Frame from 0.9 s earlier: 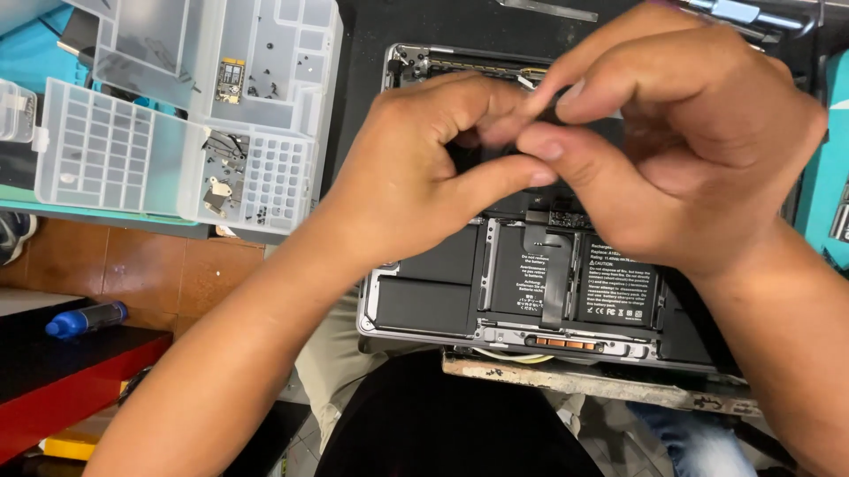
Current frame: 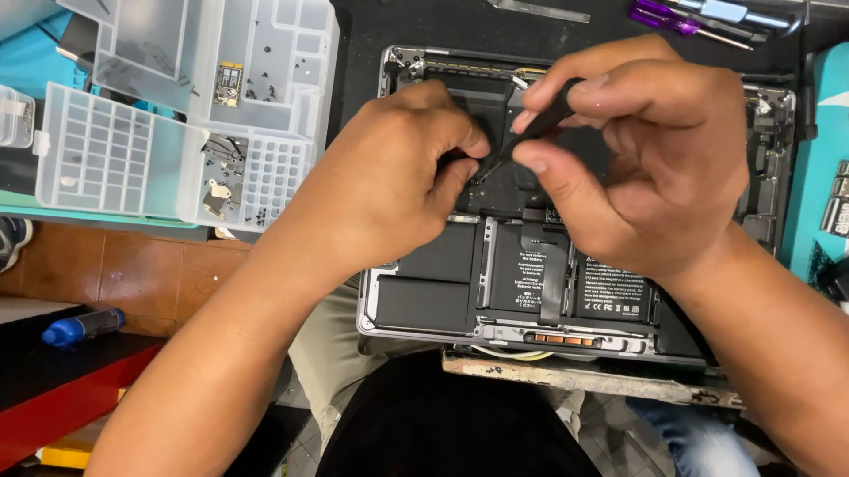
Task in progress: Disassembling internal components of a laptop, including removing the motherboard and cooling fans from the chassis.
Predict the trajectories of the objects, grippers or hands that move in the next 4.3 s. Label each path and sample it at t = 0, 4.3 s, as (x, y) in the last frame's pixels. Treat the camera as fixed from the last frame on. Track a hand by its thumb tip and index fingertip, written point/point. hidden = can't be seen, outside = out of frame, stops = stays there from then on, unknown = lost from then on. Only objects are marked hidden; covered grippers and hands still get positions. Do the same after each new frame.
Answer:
black precision screwdriver: (541, 123) outside
black laptop cooling fan: (475, 126) outside
left hand: (470, 165)/(486, 155) outside
right hand: (526, 159)/(590, 97) outside

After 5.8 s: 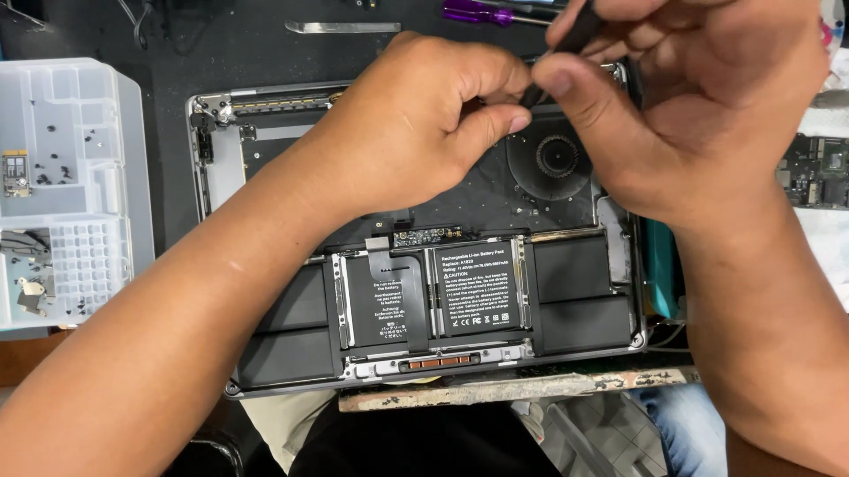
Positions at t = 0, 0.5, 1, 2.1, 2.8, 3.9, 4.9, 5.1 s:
black precision screwdriver: (562, 53) (554, 59) (559, 62) (558, 56) (568, 69) (646, 132) (608, 137) (609, 137)
left hand: (524, 115)/(494, 126) (529, 123)/(504, 116) (517, 122)/(530, 115) (575, 116)/(505, 115) (457, 135)/(479, 144) (497, 147)/(488, 128) (478, 139)/(445, 140) (478, 139)/(445, 140)
right hand: (543, 59)/(605, 21) (545, 70)/(599, 22) (525, 93)/(602, 37) (532, 93)/(607, 42) (542, 75)/(618, 39) (654, 128)/(760, 103) (618, 133)/(709, 115) (618, 133)/(710, 112)

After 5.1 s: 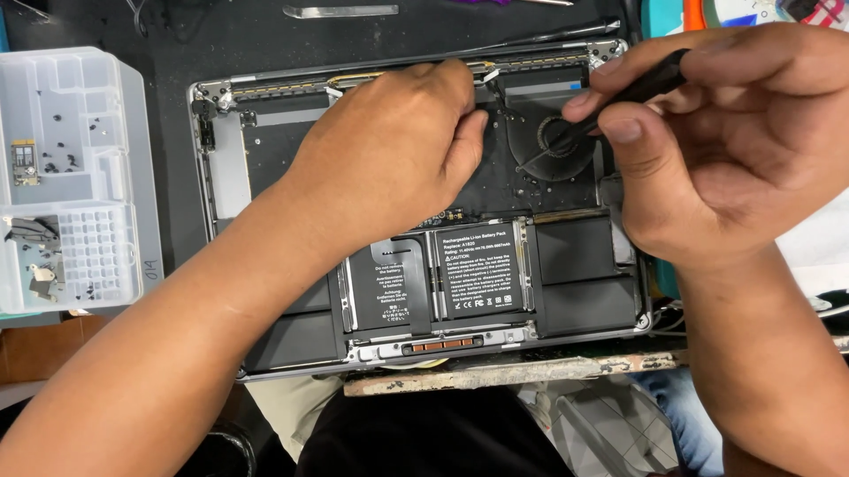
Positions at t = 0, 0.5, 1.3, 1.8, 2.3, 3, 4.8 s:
black precision screwdriver: (606, 109) (602, 124) (597, 127) (596, 132) (583, 122) (597, 131) hidden
left hand: (477, 121)/(444, 123) (478, 126)/(449, 127) (417, 149)/(394, 171) (77, 134)/(82, 118) (357, 146)/(394, 109) (594, 193)/(543, 155) (49, 142)/(58, 119)
right hand: (616, 104)/(710, 78) (560, 142)/(668, 105) (612, 140)/(677, 94) (628, 128)/(681, 102) (581, 147)/(668, 91) (584, 142)/(681, 101) unknown

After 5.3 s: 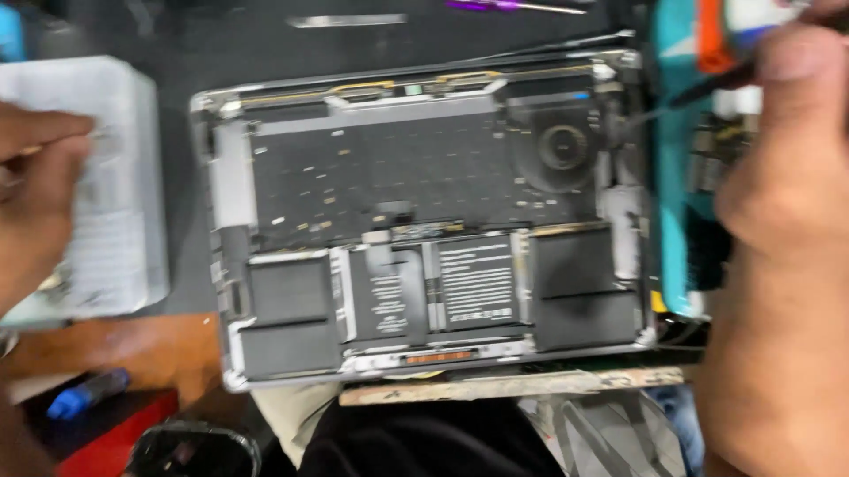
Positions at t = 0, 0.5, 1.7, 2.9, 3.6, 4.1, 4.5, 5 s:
black precision screwdriver: (716, 82) (722, 66) (725, 53) (709, 57) (719, 56) (724, 57) (750, 45) (741, 48)
left hand: (75, 141)/(91, 126) (153, 149)/(168, 133) (677, 104)/(657, 114) (670, 107)/(640, 120) (615, 112)/(616, 98) (578, 120)/(582, 118) (526, 70)/(466, 99) (65, 142)/(82, 131)
right hand: (807, 44)/(784, 14) (767, 34)/outside (707, 55)/(787, 51) (748, 46)/(816, 56) (724, 57)/outside (773, 34)/outside outside/(828, 40) unknown

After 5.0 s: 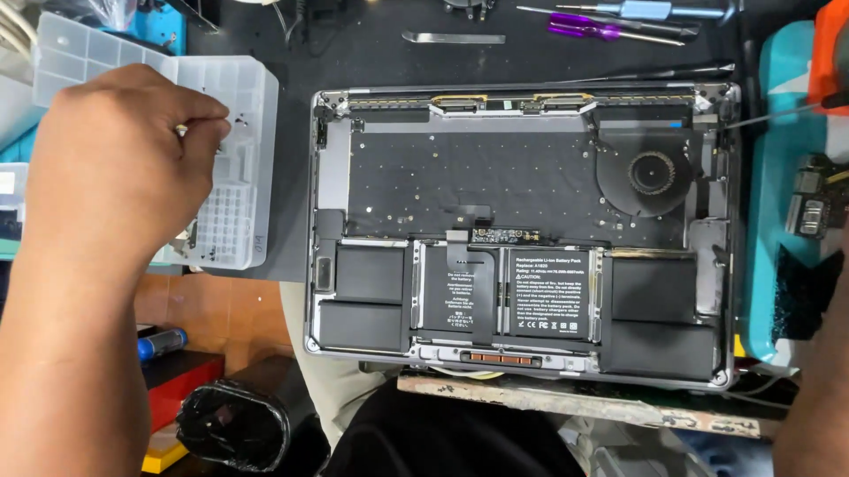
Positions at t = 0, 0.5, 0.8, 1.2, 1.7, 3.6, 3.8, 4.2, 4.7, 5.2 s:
black precision screwdriver: outside outside outside outside outside hidden outside outside (473, 55) (480, 81)
left hand: (207, 122)/(221, 115) (269, 101)/(278, 95) (618, 234)/(650, 130) (642, 232)/(732, 105) (625, 178)/(656, 160) (548, 209)/(567, 220) (554, 211)/(574, 227) (747, 197)/(770, 174) (436, 64)/(441, 51) (379, 67)/(397, 67)

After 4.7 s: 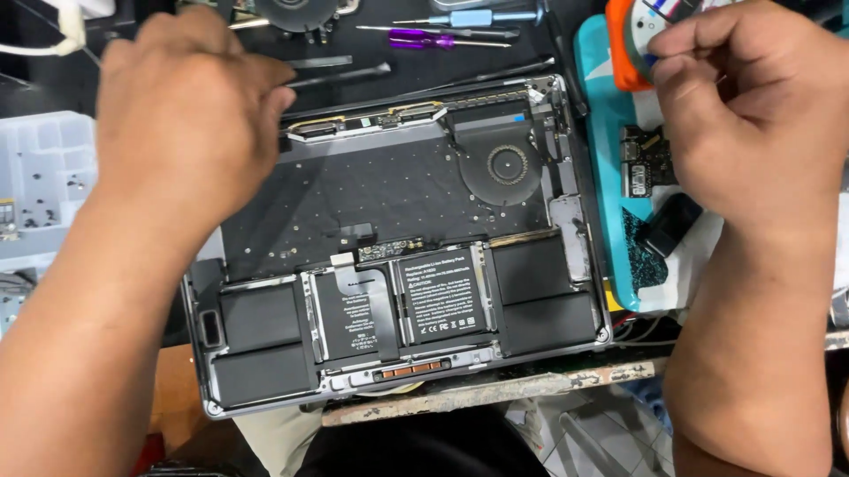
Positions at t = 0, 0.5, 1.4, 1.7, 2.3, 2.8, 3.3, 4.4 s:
black precision screwdriver: (312, 82) (327, 105) stops
flat metal pry tool: (312, 62) (312, 62) (494, 265) (573, 254) (541, 224) (530, 213) (516, 207) (516, 204)
left hand: (283, 94)/(287, 80) (228, 103)/(250, 100) (476, 285)/(484, 281) (508, 231)/(508, 246) (426, 218)/(444, 201) (430, 214)/(451, 197) (469, 267)/(489, 208) (475, 258)/(488, 206)
right hand: (678, 48)/(660, 43) (678, 55)/(676, 40) (535, 335)/(524, 270) (569, 299)/(563, 251) (531, 244)/(528, 217) (536, 220)/(521, 205) (536, 214)/(515, 206) (532, 214)/(516, 203)

